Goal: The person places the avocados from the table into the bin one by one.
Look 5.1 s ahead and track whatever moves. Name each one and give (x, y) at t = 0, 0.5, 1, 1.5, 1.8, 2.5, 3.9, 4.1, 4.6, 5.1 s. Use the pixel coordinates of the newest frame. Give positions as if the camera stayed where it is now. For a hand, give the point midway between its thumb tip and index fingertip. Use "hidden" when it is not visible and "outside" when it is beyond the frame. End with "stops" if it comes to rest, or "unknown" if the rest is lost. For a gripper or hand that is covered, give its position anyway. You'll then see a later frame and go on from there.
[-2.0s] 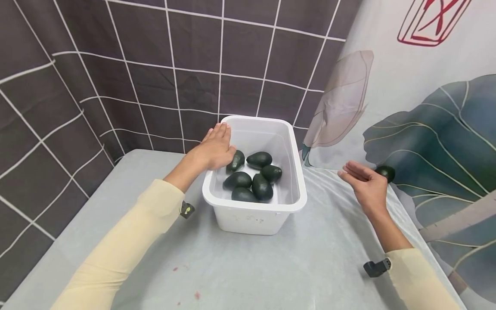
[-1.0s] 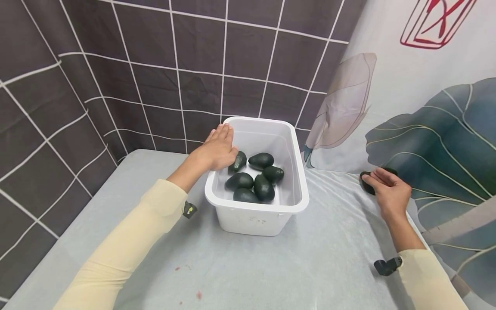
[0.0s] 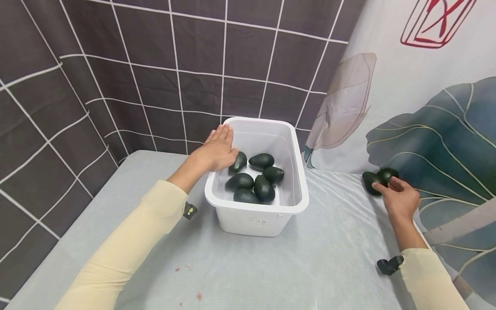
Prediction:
dark green avocado: (371, 183) (371, 183) (373, 181) (373, 182) (373, 181) (371, 179) (349, 167) (345, 166) (335, 163) (327, 158)
right hand: (391, 180) (389, 185) (387, 186) (387, 185) (387, 185) (385, 183) (361, 169) (358, 168) (347, 165) (339, 159)

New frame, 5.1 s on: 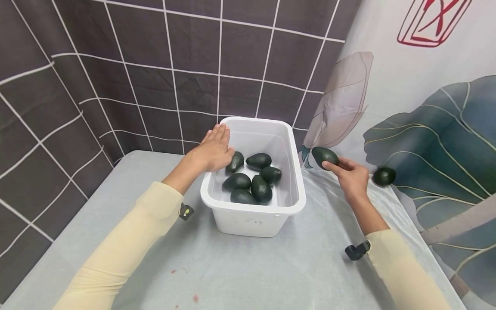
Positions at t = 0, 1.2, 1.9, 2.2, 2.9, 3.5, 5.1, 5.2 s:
dark green avocado: (325, 158) (322, 146) (320, 139) (319, 136) (314, 129) (305, 126) (278, 121) (276, 126)
right hand: (336, 159) (333, 148) (332, 141) (331, 138) (325, 132) (316, 127) (289, 121) (289, 122)

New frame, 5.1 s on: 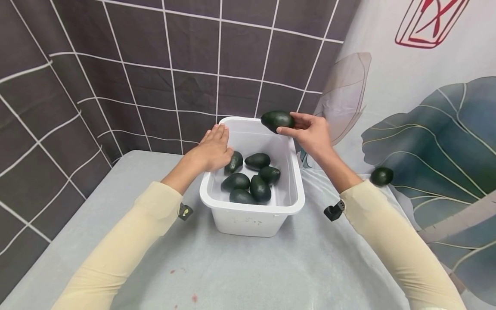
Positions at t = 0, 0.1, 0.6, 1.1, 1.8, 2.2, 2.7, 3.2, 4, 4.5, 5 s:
dark green avocado: (277, 121) (275, 126) (244, 170) stops
right hand: (288, 121) (288, 122) (292, 125) (296, 128) (304, 131) (311, 133) (318, 137) (343, 140) (372, 154) (385, 161) (394, 168)

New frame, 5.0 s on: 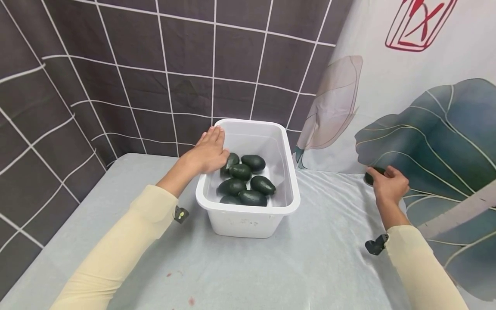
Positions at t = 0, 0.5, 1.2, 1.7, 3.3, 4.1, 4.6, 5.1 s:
dark green avocado: (374, 176) (375, 176) (375, 175) (375, 175) (374, 175) (359, 170) (346, 166) (337, 159)
right hand: (386, 167) (387, 174) (384, 177) (384, 178) (385, 176) (368, 172) (354, 168) (347, 163)

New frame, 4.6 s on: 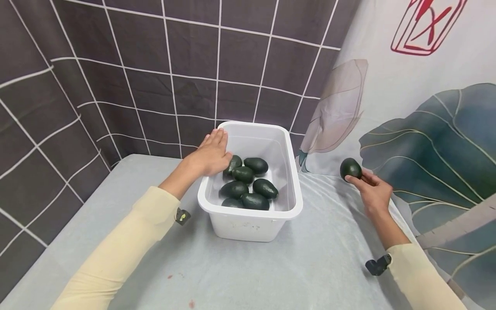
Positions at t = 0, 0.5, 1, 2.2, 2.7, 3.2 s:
dark green avocado: (350, 170) (341, 163) (331, 158) (321, 148) (312, 138) (304, 131)
right hand: (358, 173) (351, 167) (340, 161) (328, 152) (319, 142) (312, 136)

